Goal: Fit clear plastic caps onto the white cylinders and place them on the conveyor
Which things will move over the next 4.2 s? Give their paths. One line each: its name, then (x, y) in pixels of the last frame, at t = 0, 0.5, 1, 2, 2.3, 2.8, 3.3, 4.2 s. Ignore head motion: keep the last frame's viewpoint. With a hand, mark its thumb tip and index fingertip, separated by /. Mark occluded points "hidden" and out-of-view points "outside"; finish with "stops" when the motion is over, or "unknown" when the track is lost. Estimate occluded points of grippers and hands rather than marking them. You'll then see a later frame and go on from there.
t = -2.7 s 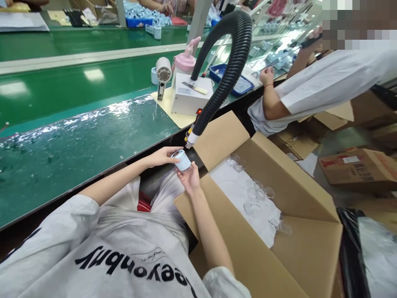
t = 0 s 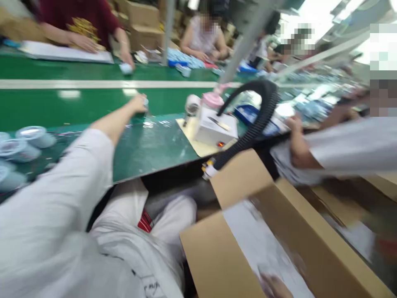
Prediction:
white cylinder with wires: (45, 136) (45, 136) (118, 169) (159, 201) (159, 207) (158, 213) (159, 214) (159, 217)
clear plastic cap: hidden hidden (161, 205) (171, 202) (171, 214) (172, 217) (170, 217) (170, 223)

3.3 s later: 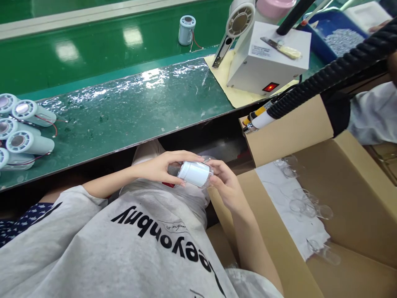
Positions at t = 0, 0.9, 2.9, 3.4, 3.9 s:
white cylinder with wires: (195, 173) (194, 176) hidden (133, 32) (133, 32)
white cylinder with wires: (34, 113) (34, 113) (34, 113) (32, 120) (129, 124)
clear plastic cap: (208, 176) (207, 182) hidden (133, 40) (133, 40)
right hand: (209, 175)/(204, 165) (210, 162)/(194, 173) unknown

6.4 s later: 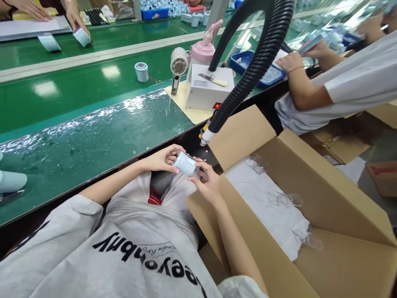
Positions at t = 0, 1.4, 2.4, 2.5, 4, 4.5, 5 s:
white cylinder with wires: (185, 164) (171, 191) (172, 192) (172, 194) (99, 83) stops
white cylinder with wires: (11, 181) (11, 181) (11, 181) (11, 181) (4, 186) (36, 168) (91, 156)
clear plastic cap: (195, 171) (187, 195) (184, 194) (184, 198) (96, 89) stops
left hand: (180, 175)/(187, 153) (165, 208)/(183, 179) (164, 207)/(182, 175) (163, 208)/(180, 175) (29, 182)/(16, 168) (53, 169)/(65, 162) (97, 146)/(105, 150)
right hand: (187, 177)/(194, 165) (189, 178)/(177, 189) (180, 204)/(177, 182) (180, 204)/(177, 186) unknown

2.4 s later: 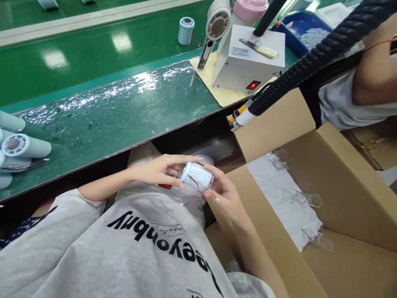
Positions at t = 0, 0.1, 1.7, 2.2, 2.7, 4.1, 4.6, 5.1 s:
white cylinder with wires: (195, 177) (194, 179) (122, 37) stops
white cylinder with wires: (26, 147) (26, 147) outside (6, 140) (97, 130) (187, 167) (189, 171) (189, 171)
clear plastic cap: (206, 180) (204, 184) (118, 44) stops
left hand: (185, 191)/(206, 160) (183, 192)/(202, 160) (50, 153)/(37, 138) (71, 142)/(82, 136) (115, 121)/(121, 127) (183, 184)/(198, 154) (183, 187)/(200, 159) (183, 187)/(200, 160)

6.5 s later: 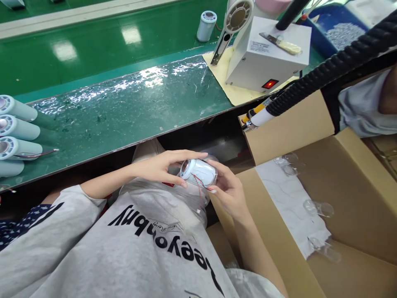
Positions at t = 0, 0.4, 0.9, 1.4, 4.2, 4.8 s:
white cylinder with wires: (198, 172) (197, 173) (198, 173) (197, 178) (175, 32) (175, 32)
white cylinder with wires: (19, 149) (19, 149) (19, 149) (19, 149) (123, 138) (176, 153)
clear plastic cap: (210, 176) (207, 177) (212, 177) (209, 182) (175, 41) (175, 41)
clear plastic cap: hidden hidden hidden hidden (219, 164) (199, 162)
left hand: (188, 189)/(209, 156) (186, 190)/(205, 156) (191, 191)/(208, 162) (186, 196)/(209, 162) (120, 119)/(134, 129) (185, 151)/(183, 150)
right hand: (203, 185)/(203, 163) (200, 184)/(200, 167) (213, 180)/(205, 161) (207, 179)/(204, 169) (169, 164)/(170, 143) (191, 165)/(191, 163)

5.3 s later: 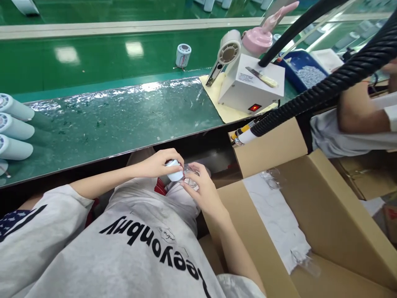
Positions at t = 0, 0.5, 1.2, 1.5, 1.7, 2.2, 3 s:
white cylinder with wires: (174, 171) (179, 176) (183, 179) stops
clear plastic cap: (191, 176) (192, 181) (199, 185) (200, 185) (200, 185) stops
left hand: (183, 169)/(183, 168) (177, 189)/(189, 169) (180, 195)/(196, 168) (179, 196)/(197, 171) (178, 197)/(197, 172) (177, 199)/(198, 174) (179, 196)/(195, 172)
right hand: (181, 180)/(179, 178) (194, 176)/(196, 185) (188, 193)/(193, 177) (191, 193)/(195, 175) (193, 190)/(195, 174) (200, 182)/(194, 178) (200, 177)/(190, 181)

